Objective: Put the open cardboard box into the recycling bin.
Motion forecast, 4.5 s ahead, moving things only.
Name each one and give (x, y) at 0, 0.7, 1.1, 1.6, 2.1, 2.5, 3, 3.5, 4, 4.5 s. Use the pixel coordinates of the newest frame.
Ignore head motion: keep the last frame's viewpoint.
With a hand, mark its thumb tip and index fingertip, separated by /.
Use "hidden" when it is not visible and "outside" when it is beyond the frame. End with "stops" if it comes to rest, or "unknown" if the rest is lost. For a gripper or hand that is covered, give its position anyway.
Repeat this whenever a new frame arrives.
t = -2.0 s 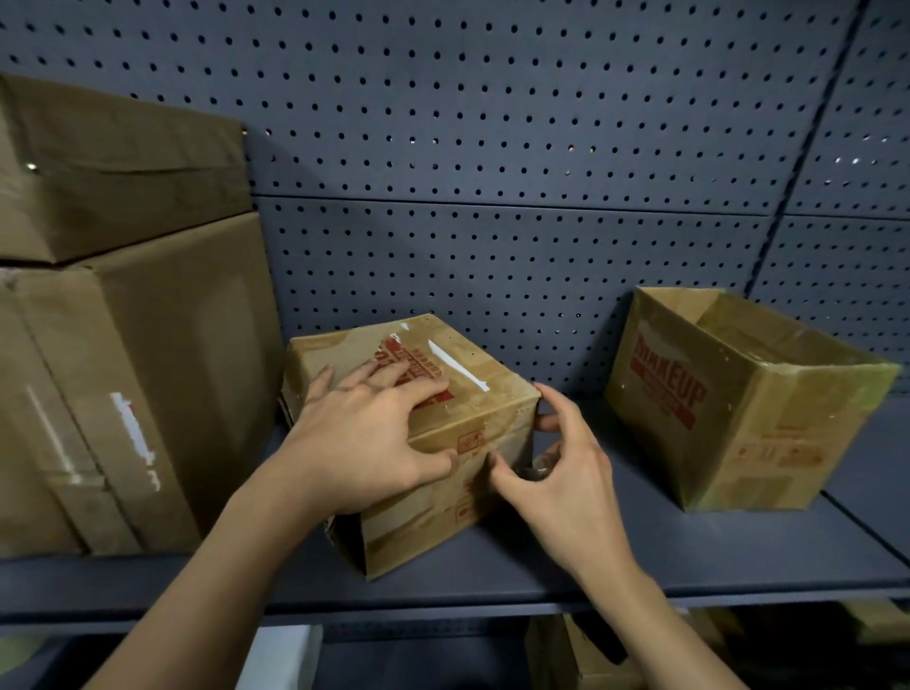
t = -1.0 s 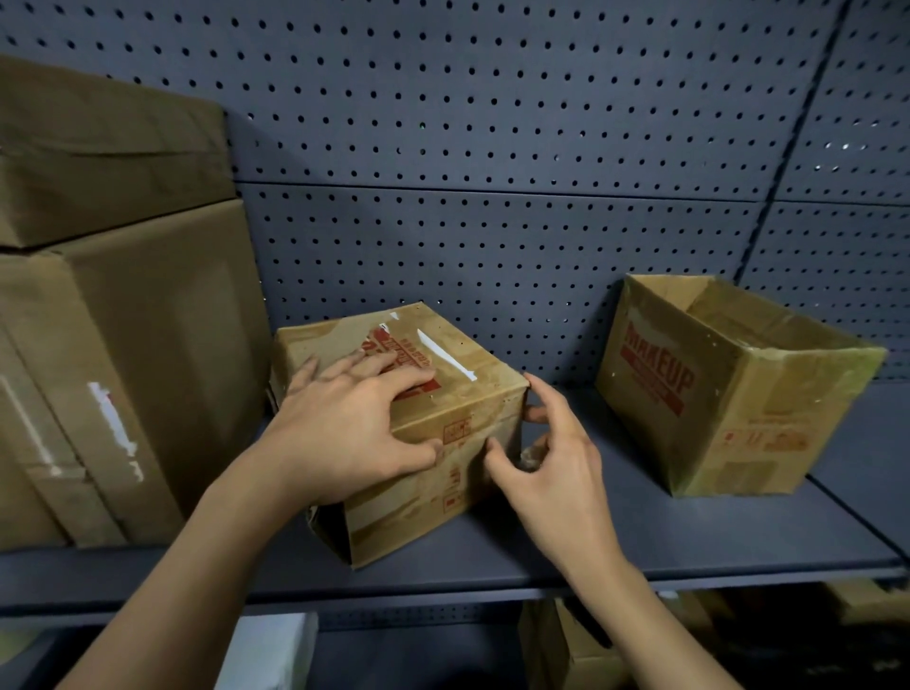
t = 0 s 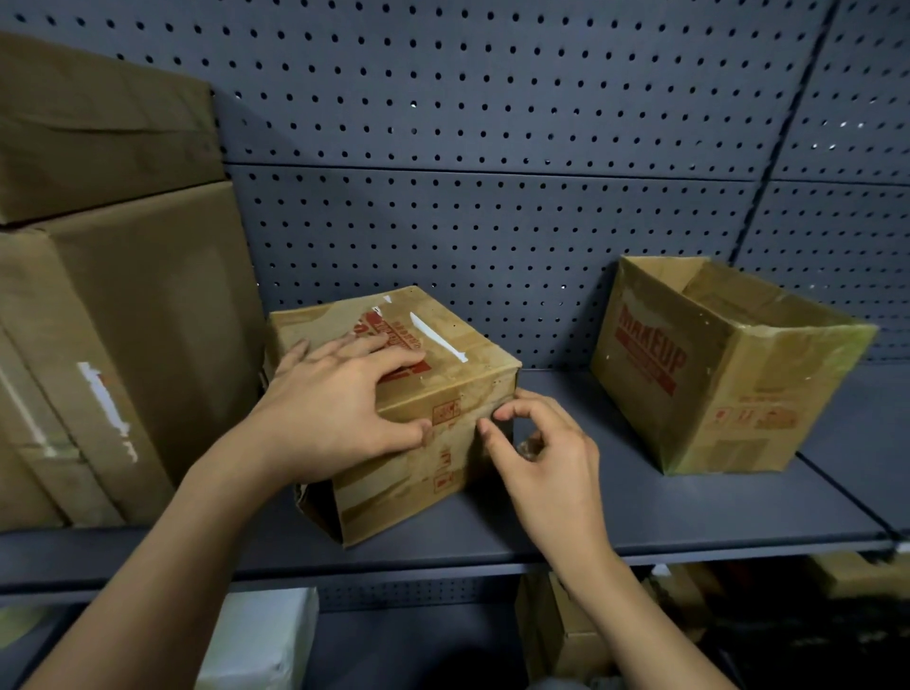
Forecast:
small cardboard box with red MAKEUP print: (390, 405) (393, 409) (390, 410) (379, 406) (380, 407) (381, 405) (345, 403) (359, 398) stops
crumpled strip of clear tape: (530, 445) (529, 444) (530, 434) (524, 430) (519, 427) (515, 425) (473, 475) (466, 479) (449, 472) (517, 427)
left hand: (442, 426)/(428, 345) (428, 426)/(426, 346) (433, 428)/(423, 346) (405, 420)/(409, 340) (403, 423)/(411, 344) (391, 426)/(407, 345) (499, 423)/(448, 332) (451, 420)/(451, 348) (433, 511)/(420, 388) (419, 490)/(411, 383)
right hand: (478, 427)/(493, 423) (483, 423)/(492, 419) (504, 426)/(509, 437) (541, 409)/(541, 413) (483, 425)/(500, 449) (530, 422)/(530, 414) (480, 453)/(465, 441) (468, 454)/(456, 450) (443, 450)/(440, 449) (518, 397)/(492, 398)

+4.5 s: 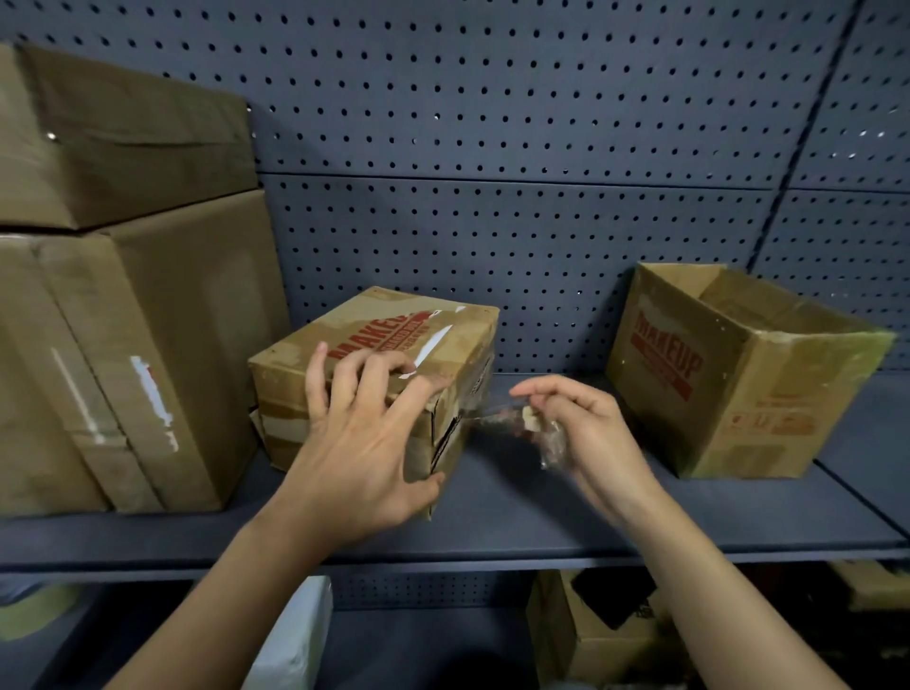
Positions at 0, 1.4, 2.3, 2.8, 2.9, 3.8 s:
small cardboard box with red MAKEUP print: (378, 391) (402, 396) (404, 392) (411, 387) stops
crumpled strip of clear tape: (535, 427) (528, 398) (520, 407) (555, 400) (566, 401) (557, 433)
left hand: (439, 486)/(433, 382) (435, 499)/(442, 395) (389, 454)/(383, 384) (483, 406)/(445, 316) (469, 413)/(451, 319) (435, 417)/(432, 325)
right hand: (535, 399)/(510, 398) (496, 421)/(508, 394) (522, 407)/(532, 426) (522, 383)/(538, 417) (532, 387)/(551, 418) (567, 384)/(572, 399)

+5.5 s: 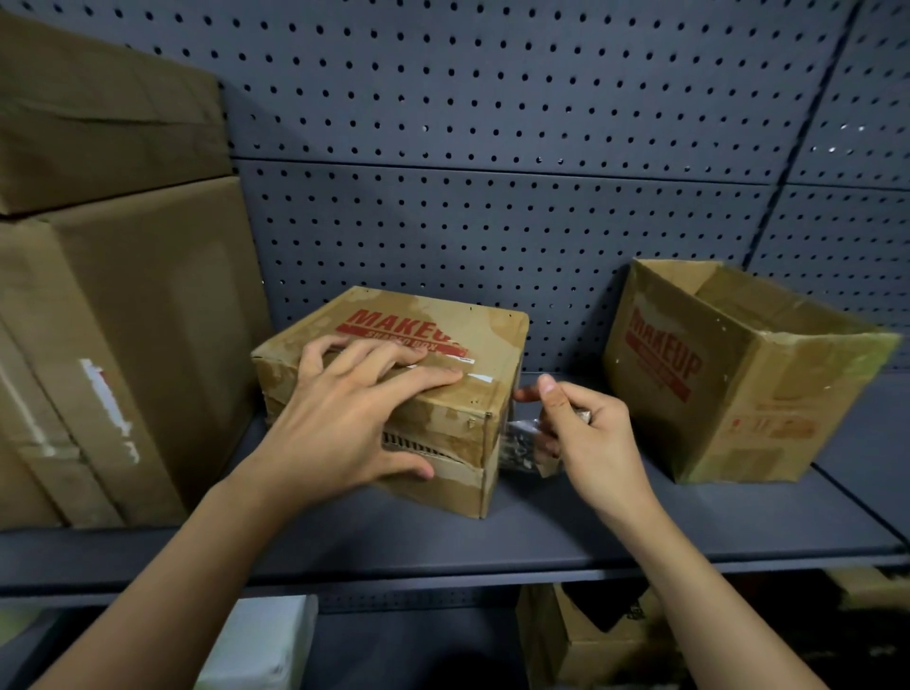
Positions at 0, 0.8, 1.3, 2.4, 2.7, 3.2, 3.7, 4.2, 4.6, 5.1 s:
small cardboard box with red MAKEUP print: (395, 393) (396, 393) (395, 394) (427, 384) (427, 385) (428, 386) (427, 386) (430, 378) (435, 369) (436, 364)
crumpled strip of clear tape: (529, 447) (547, 432) (574, 409) (727, 245) (710, 266) (709, 276) (708, 289) stops
left hand: (442, 466)/(448, 366) (439, 471)/(449, 368) (445, 467)/(448, 367) (489, 471)/(497, 362) (491, 468)/(498, 362) (507, 448)/(506, 346) (432, 469)/(410, 342) (397, 449)/(398, 340) (372, 364)/(328, 285) (411, 397)/(285, 282)
right hand: (546, 377)/(516, 399) (513, 409)/(520, 392) (580, 380)/(557, 371) (704, 229)/(718, 217) (703, 250)/(721, 244) (707, 250)/(686, 240) (461, 464)/(445, 355) (483, 448)/(460, 360) (522, 352)/(523, 319) (460, 368)/(561, 286)

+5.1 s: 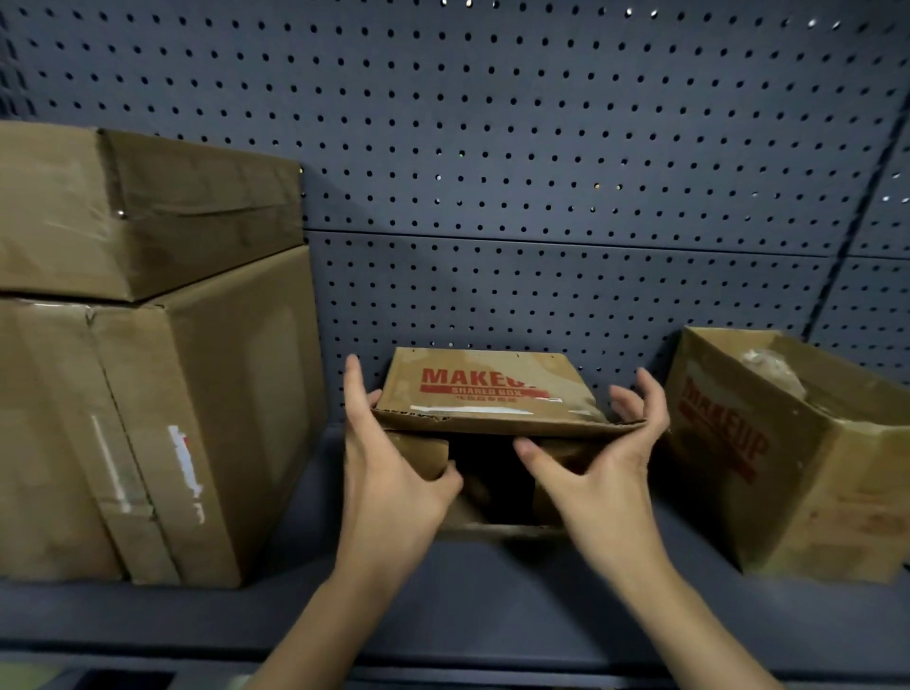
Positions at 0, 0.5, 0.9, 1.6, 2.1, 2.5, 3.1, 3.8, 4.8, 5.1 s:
small cardboard box with red MAKEUP print: (492, 438) (498, 461) (506, 452) (505, 457) (511, 402) (525, 420) (514, 379) (492, 473) (499, 494) (492, 501)
left hand: (463, 467)/(354, 356) (404, 490)/(404, 393) (387, 428)/(412, 435) (434, 386)/(440, 389) (430, 377)/(387, 310) (333, 256)/(409, 290) (401, 426)/(390, 314) (467, 538)/(417, 426) (447, 511)/(364, 379) (405, 542)/(372, 390)
right hand: (516, 443)/(621, 364) (618, 487)/(600, 397) (666, 464)/(608, 436) (578, 390)/(569, 403) (609, 399)/(646, 329) (717, 276)/(625, 314) (639, 410)/(636, 332) (581, 547)/(567, 436) (534, 467)/(659, 381) (542, 506)/(617, 401)

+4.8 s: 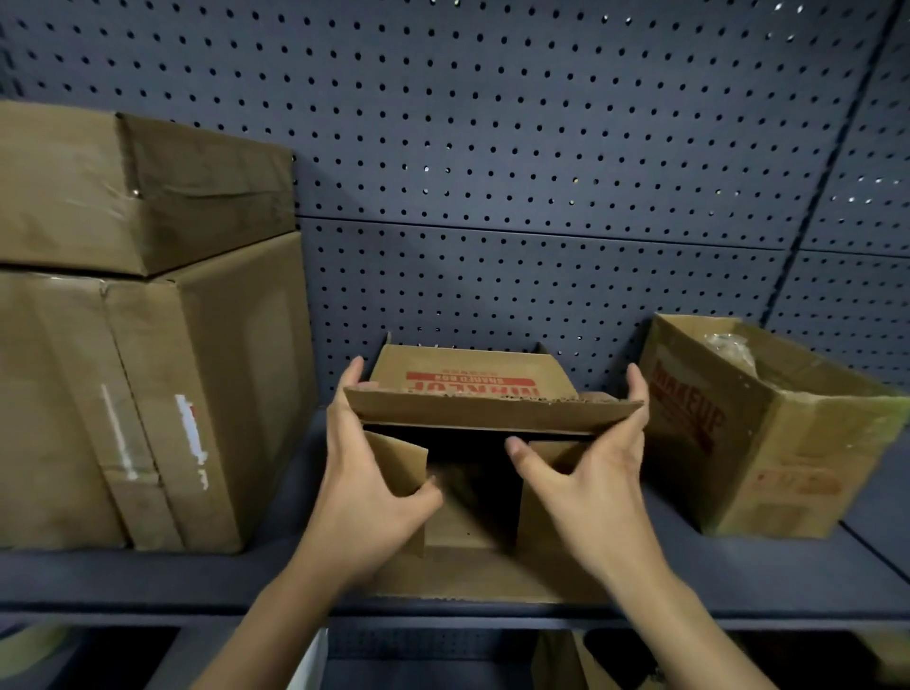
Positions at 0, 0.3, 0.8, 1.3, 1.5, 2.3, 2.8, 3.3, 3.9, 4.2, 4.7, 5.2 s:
small cardboard box with red MAKEUP print: (483, 458) (476, 467) (484, 467) (475, 460) (451, 460) (483, 507) (485, 507) (479, 503) (476, 503) (482, 504) (489, 519) outside
left hand: (436, 476)/(360, 353) (397, 503)/(367, 364) (390, 460)/(415, 396) (404, 425)/(410, 372) (370, 433)/(396, 390) (414, 479)/(408, 416) (460, 508)/(434, 452) (473, 495)/(441, 436) (468, 490)/(438, 437) (401, 470)/(357, 444) (383, 463)/(345, 419) (536, 604)/(471, 493)
right hand: (516, 433)/(627, 356) (522, 470)/(590, 375) (617, 489)/(577, 431) (562, 418)/(536, 396) (533, 422)/(513, 396) (490, 505)/(472, 463) (482, 509)/(475, 466) (493, 486)/(488, 442) (494, 474)/(491, 441) (561, 472)/(584, 452) (572, 464)/(607, 411) outside

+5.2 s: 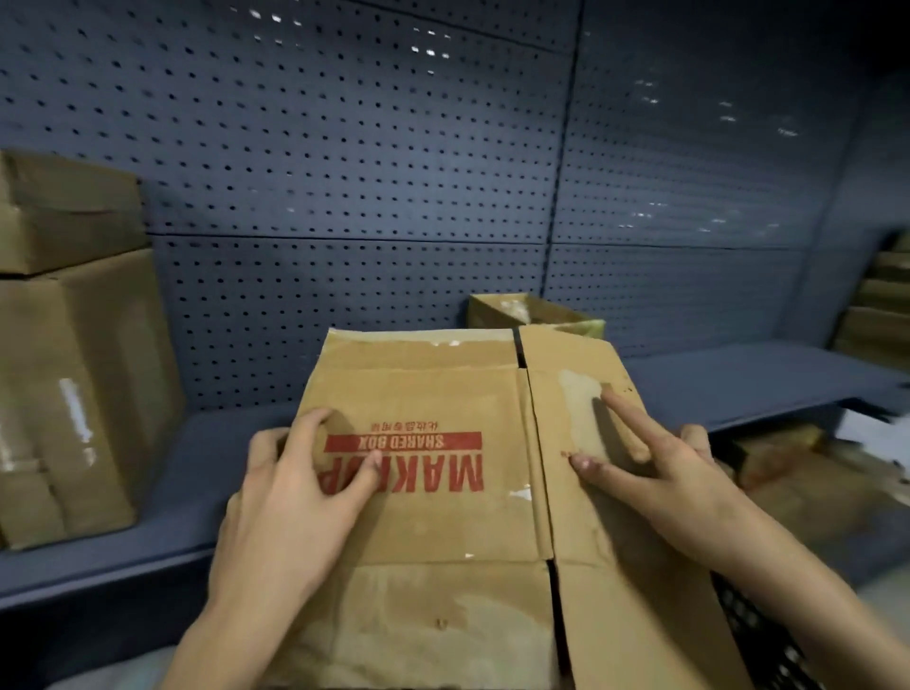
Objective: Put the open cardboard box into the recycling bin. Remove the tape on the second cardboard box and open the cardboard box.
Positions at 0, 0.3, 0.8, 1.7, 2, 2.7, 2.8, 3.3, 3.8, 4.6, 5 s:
small cardboard box with red MAKEUP print: (483, 505) (755, 622) outside outside outside outside outside outside hidden hidden hidden
shallow plain taped cardboard box: (60, 211) (60, 211) (60, 211) (60, 211) (60, 211) (60, 211) (60, 211) (60, 211) (60, 211) (60, 211) outside
left hand: (378, 444)/(334, 401) (582, 512)/(531, 452) (794, 599)/(758, 533) outside/(715, 661) outside/(731, 685) outside outside/(745, 687) (722, 543)/(721, 534) (505, 387)/(499, 366) outside outside
right hand: (577, 458)/(598, 383) (816, 602)/(826, 504) outside outside outside outside outside (790, 550)/(793, 553) (590, 387)/(585, 376) (41, 125)/(106, 97) outside

